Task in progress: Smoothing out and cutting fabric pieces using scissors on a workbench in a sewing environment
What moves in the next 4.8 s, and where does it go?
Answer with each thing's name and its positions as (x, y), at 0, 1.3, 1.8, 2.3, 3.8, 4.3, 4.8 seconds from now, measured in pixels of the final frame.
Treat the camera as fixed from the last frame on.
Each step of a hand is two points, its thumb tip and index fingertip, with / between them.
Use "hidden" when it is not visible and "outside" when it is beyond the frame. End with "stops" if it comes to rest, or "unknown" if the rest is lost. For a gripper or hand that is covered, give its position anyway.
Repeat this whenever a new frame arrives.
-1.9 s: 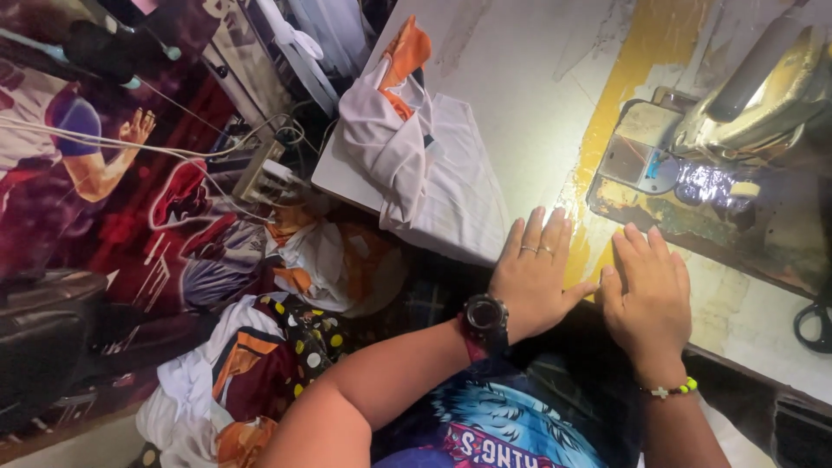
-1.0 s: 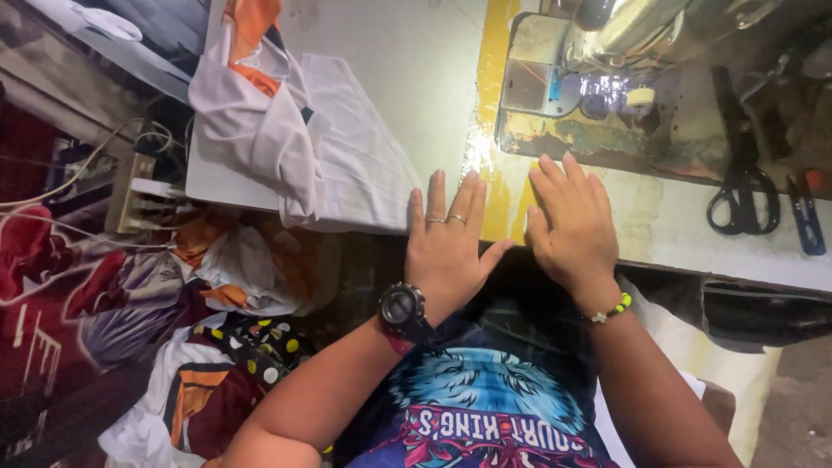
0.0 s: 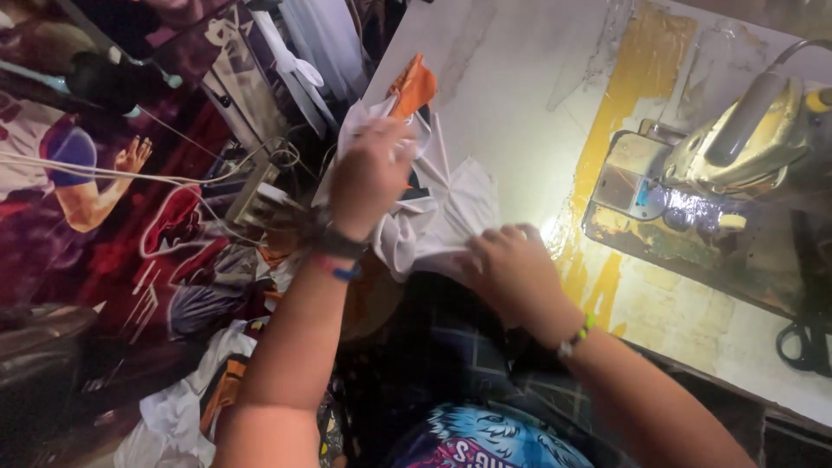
white and orange fabric piece: (422, 189) (413, 221) (602, 289) (618, 284) (471, 172) (469, 172) (473, 185)
left hand: (406, 152)/(396, 135) (372, 207)/(344, 188) (407, 298)/(414, 272) (335, 288)/(347, 246) (411, 173)/(386, 144) (401, 149)/(390, 143) (441, 129)/(456, 102)
right hand: (457, 264)/(466, 252) (490, 138)/(475, 135) unknown

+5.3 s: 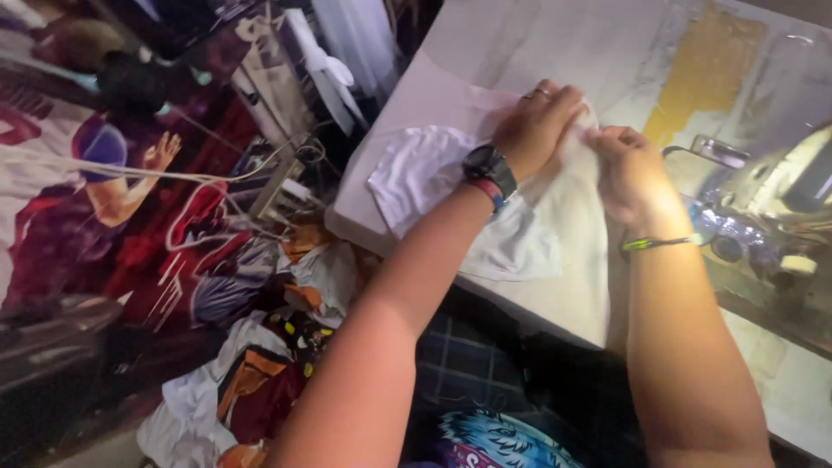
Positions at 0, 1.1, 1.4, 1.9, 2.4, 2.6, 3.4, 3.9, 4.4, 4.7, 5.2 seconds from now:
white and orange fabric piece: (474, 195) (497, 200) (496, 193) (500, 201) (502, 201) (497, 196) (492, 200) (507, 202) (555, 172) (585, 187) (588, 191)
left hand: (573, 120)/(572, 112) (388, 172)/(371, 163) (400, 158)/(383, 151) (402, 144)/(404, 129) (422, 137)/(429, 122) (429, 227)/(454, 221) (457, 213)/(440, 170) (550, 167)/(549, 118) (721, 154)/(742, 119) (625, 191)/(631, 146) (584, 185)/(588, 135)
right hand: (590, 136)/(606, 143) (598, 260)/(605, 239) (571, 239)/(579, 235) (589, 253)/(601, 242) (580, 250)/(591, 236) (526, 295)/(544, 239) (576, 275)/(599, 269) (529, 331)/(569, 268) (610, 326)/(663, 269) (630, 354)/(684, 300) (673, 316)/(740, 272)

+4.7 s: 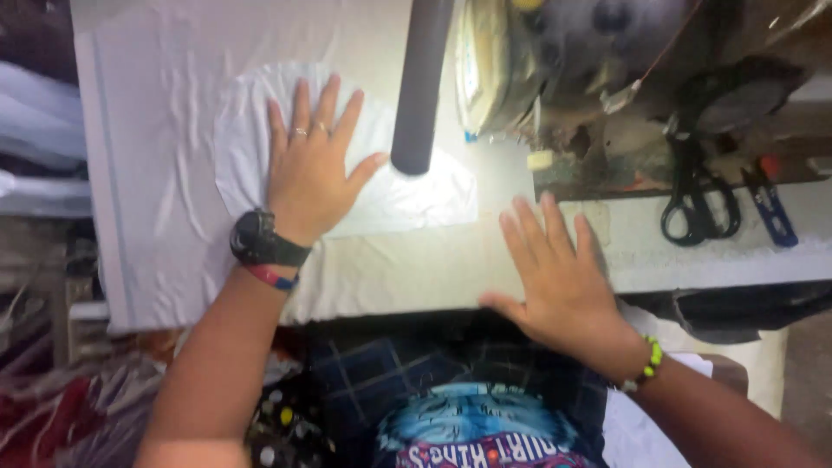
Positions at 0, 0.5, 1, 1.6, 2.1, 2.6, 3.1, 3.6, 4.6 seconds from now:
white and orange fabric piece: (338, 162) (328, 177) (311, 175) (322, 186) (313, 176) (320, 189) (318, 177) (321, 171) (324, 164)
left hand: (381, 144)/(359, 88) (318, 173)/(278, 117) (285, 137)/(222, 93) (290, 125)/(236, 76) (370, 164)/(326, 109) (449, 214)/(448, 204) (448, 222)/(451, 186) (460, 196)/(459, 164) (458, 164)/(444, 155)
right hand: (479, 301)/(502, 219) (488, 251)/(530, 168) (494, 281)/(527, 205) (435, 278)/(458, 188) (495, 227)/(538, 153) (506, 214)/(538, 146) (470, 247)/(471, 188) (489, 223)/(473, 172) (490, 188)/(483, 133)

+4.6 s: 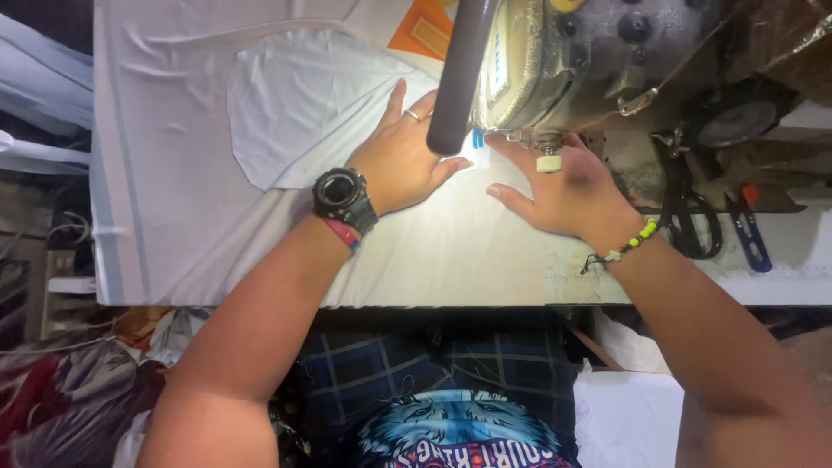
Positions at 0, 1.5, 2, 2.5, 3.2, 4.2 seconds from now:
white and orange fabric piece: (338, 149) (271, 194) (279, 221) (263, 220) (258, 219) (257, 212)
large black scissors: (681, 198) (681, 198) (619, 240) (573, 271) (426, 307) (456, 295)
left hand: (469, 160)/(455, 152) (317, 174)/(241, 97) (319, 127)/(306, 113) (292, 124)/(308, 98) (267, 126)/(285, 96) (273, 125)/(284, 91)

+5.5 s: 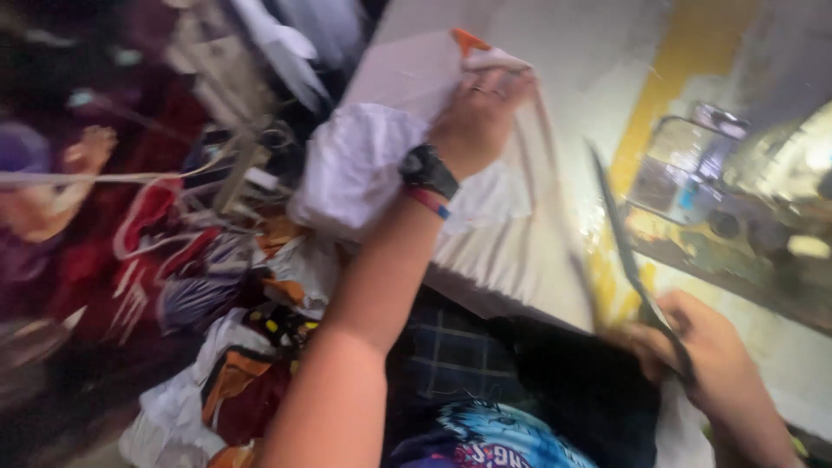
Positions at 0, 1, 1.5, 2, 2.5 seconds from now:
white and orange fabric piece: (442, 182) (411, 205) (408, 203) (405, 195) (408, 194)
large black scissors: (636, 273) (603, 345) (529, 316) (508, 302) (495, 306)
left hand: (503, 116)/(537, 82) (378, 193)/(388, 189) (375, 195)/(390, 189) (373, 197)/(389, 196) (404, 190)/(402, 180)
right hand: (628, 329)/(648, 341) (621, 413)/(627, 408) (553, 387)/(571, 383) (524, 369)/(539, 369) (512, 362)/(527, 359)

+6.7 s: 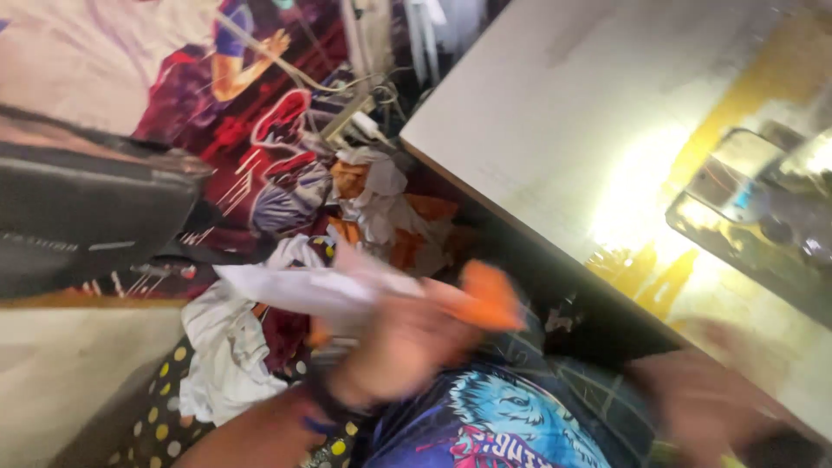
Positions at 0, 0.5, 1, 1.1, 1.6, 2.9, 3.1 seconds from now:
white and orange fabric piece: (383, 289) (637, 422) (643, 259) (639, 254) (577, 223) (570, 239) (571, 240)
left hand: (456, 323)/(473, 313) (564, 394)/(588, 387) (571, 127)/(574, 87) (603, 180)/(594, 132) (571, 172)/(588, 131) (613, 177)/(602, 128) (612, 177)/(602, 129)

